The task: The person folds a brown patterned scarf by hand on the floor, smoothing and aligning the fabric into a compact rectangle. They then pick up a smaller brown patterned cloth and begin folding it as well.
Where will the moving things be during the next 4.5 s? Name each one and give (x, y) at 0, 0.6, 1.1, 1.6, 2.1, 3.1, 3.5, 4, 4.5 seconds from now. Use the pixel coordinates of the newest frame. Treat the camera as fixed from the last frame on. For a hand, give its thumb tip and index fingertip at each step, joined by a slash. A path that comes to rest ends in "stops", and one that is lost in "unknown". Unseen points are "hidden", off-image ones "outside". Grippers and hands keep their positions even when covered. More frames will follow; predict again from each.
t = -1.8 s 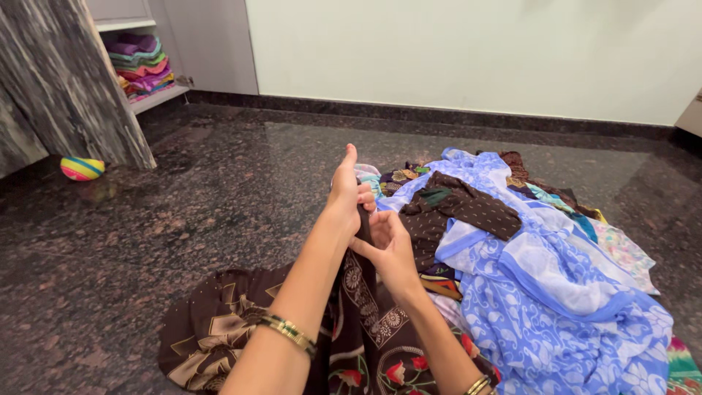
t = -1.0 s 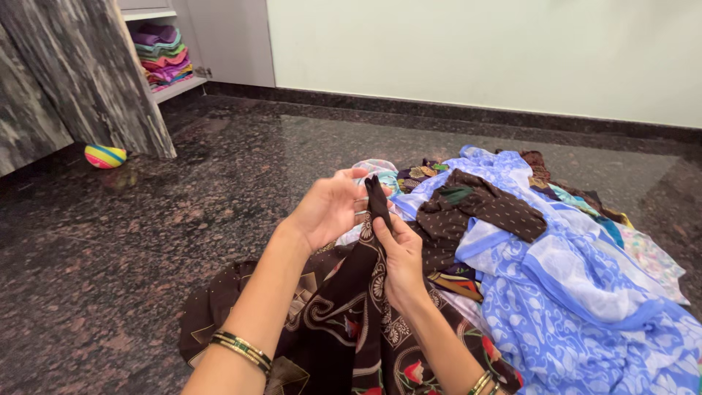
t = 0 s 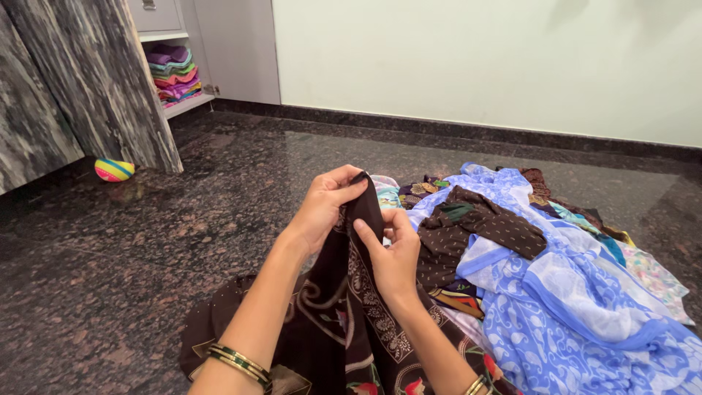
brown floral patterned scarf: (346, 313) (323, 267) (328, 293) (335, 309) (338, 309) (333, 283) (323, 296) (328, 297) (329, 294)
left hand: (364, 181)/(370, 185) (255, 118)/(261, 116) (310, 154)/(317, 153) (332, 143)/(341, 141) (329, 138)/(336, 133) (244, 134)/(249, 130) (312, 158)/(320, 154) (323, 143)/(332, 140) (323, 135)/(330, 133)
right hand: (357, 222)/(368, 221) (389, 244)/(400, 235) (364, 335)/(367, 307) (349, 283)/(355, 270) (390, 245)/(396, 247) (406, 259)/(407, 258) (345, 337)/(348, 320) (348, 270)/(358, 260) (380, 258)/(380, 251)

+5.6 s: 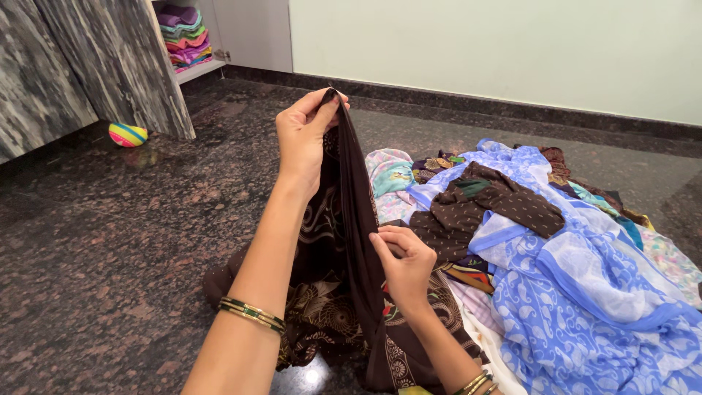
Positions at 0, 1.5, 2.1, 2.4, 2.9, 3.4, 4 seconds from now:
left hand: (336, 98)/(344, 96) (338, 94)/(346, 93) (344, 95)/(352, 95) (345, 96)/(355, 96) (352, 96)/(362, 96) stops
right hand: (375, 237)/(377, 235) (374, 240)/(376, 237) (371, 237)/(370, 228) (350, 242)/(365, 234) stops

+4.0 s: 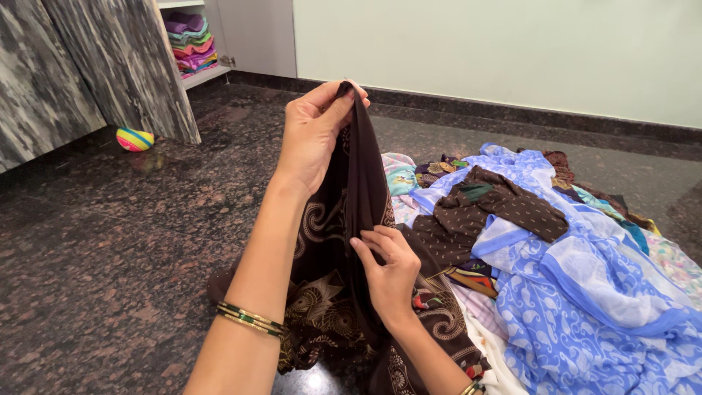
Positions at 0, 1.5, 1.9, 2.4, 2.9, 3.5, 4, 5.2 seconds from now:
left hand: (350, 92)/(362, 91) (381, 88)/(393, 88) (374, 86)/(386, 90) (319, 78)/(328, 75) (336, 84)/(341, 78) (365, 84)/(371, 80) (370, 82)/(376, 79) (339, 68)/(348, 70)
right hand: (355, 241)/(364, 231) (369, 222)/(377, 216) (365, 226)/(375, 218) (381, 227)/(386, 224) (386, 225)/(396, 213) (352, 237)/(363, 229) (352, 236)/(364, 230) (368, 232)/(367, 229)

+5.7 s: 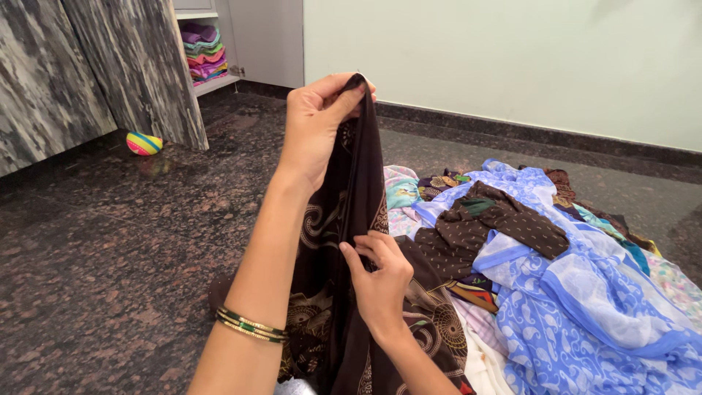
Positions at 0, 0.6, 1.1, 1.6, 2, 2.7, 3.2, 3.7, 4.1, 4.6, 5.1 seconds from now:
brown floral patterned scarf: (335, 269) (340, 267) (348, 270) (352, 264) (347, 259) (355, 265) (366, 306) (338, 242) (318, 263) (318, 273) (322, 273)
left hand: (363, 83)/(372, 87) (358, 78)/(367, 81) (379, 88)/(382, 83) (363, 74)/(362, 63) (312, 78)/(315, 74) (314, 136)/(323, 144) (411, 234)/(393, 235) (239, 64)/(254, 83) (250, 86)/(250, 110) (275, 106)/(274, 135) (264, 93)/(264, 121)
right hand: (344, 245)/(358, 237) (360, 243)/(365, 243) (368, 242)/(369, 237) (366, 239)/(374, 237) (395, 225)/(397, 216) (412, 211)/(402, 214) (397, 215)/(397, 219) (418, 241)/(420, 231) (374, 271)/(373, 259) (353, 306)/(353, 296) (356, 303)/(361, 294)

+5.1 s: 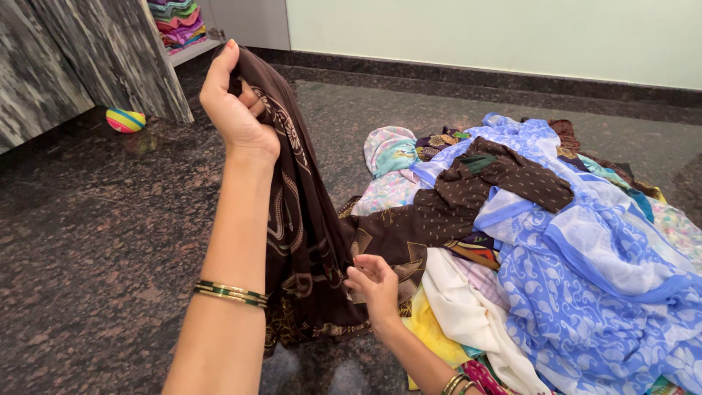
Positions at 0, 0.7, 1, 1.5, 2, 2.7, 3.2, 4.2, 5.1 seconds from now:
brown floral patterned scarf: (313, 241) (306, 237) (306, 237) (306, 238) (306, 239) (297, 234) (296, 235) (309, 240) (312, 241)
left hand: (228, 44)/(233, 79) (210, 46)/(215, 67) (209, 46)/(214, 70) (216, 45)/(222, 70) (208, 51)/(209, 84) (183, 59)/(189, 93) (190, 60)/(193, 87) (255, 69)/(248, 94) (287, 87)/(276, 102)
right hand: (351, 269)/(356, 260) (365, 258)/(364, 250) (363, 257)/(368, 245) (361, 258)/(370, 243) (367, 256)/(378, 243) (364, 258)/(363, 243) (364, 253)/(369, 248) (331, 281)/(349, 256) (329, 248)/(344, 234)

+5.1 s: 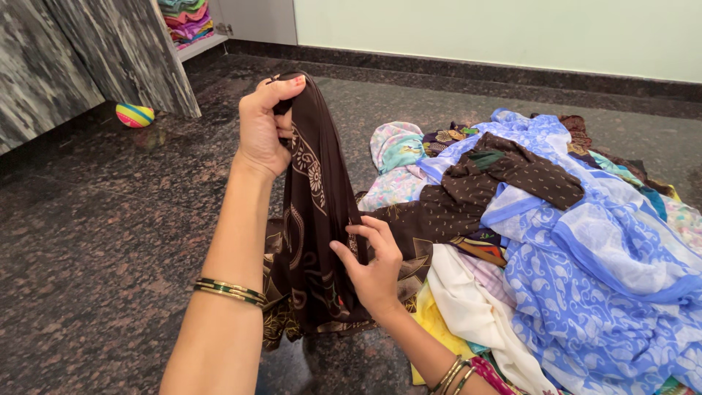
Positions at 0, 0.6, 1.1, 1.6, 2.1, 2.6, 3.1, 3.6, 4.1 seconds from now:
left hand: (294, 80)/(282, 96) (287, 79)/(276, 98) (281, 77)/(268, 98) (284, 75)/(269, 97) (289, 76)/(277, 92) (310, 78)/(292, 96) (278, 67)/(266, 85) (253, 63)/(247, 81) (252, 75)/(235, 97)
right hand: (335, 243)/(350, 228) (344, 233)/(350, 225) (345, 231)/(350, 225) (357, 229)/(358, 227) (356, 230)/(354, 222) (346, 229)/(357, 219) (364, 234)/(370, 229) (381, 248)/(387, 246) (393, 248)/(395, 250)

